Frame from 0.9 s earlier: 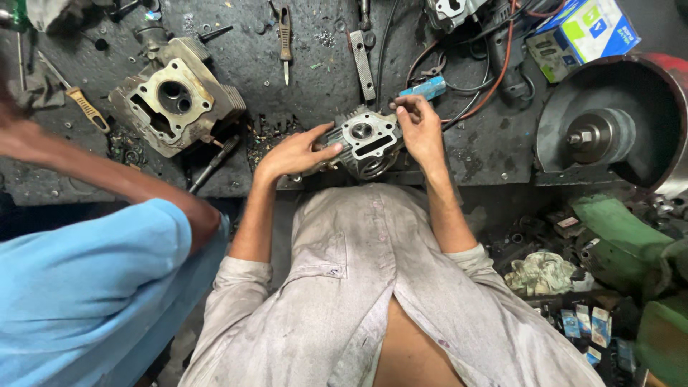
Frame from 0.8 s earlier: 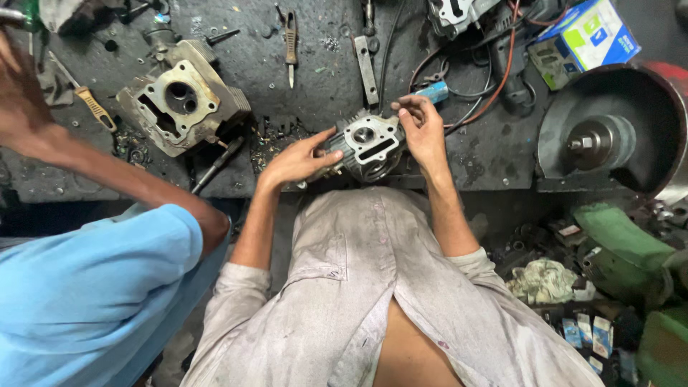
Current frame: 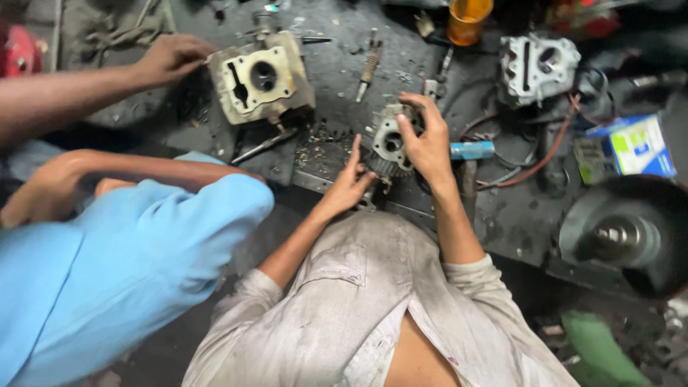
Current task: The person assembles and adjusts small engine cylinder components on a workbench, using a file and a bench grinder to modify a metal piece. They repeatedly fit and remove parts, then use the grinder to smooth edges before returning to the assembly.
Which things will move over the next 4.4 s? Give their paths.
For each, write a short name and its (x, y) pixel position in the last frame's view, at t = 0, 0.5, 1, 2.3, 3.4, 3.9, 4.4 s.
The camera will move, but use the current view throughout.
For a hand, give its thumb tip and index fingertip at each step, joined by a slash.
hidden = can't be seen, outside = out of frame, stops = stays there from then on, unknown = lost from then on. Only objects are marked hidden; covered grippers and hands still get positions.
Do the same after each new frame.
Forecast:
small silver finned cylinder head: (393, 143) (392, 142) (383, 142) (391, 138) (398, 122) stops
small dark metal hand tool: (416, 118) (419, 113) (396, 118) (505, 121) (428, 152) (419, 146) (414, 145)
left hand: (376, 174)/(354, 131) (351, 55)/(347, 44) unknown
right hand: (401, 118)/(405, 99) (407, 112)/(407, 98) (391, 112)/(395, 99) (519, 107)/(507, 97) (447, 139)/(440, 151) (441, 130)/(434, 144) (433, 136)/(428, 151)

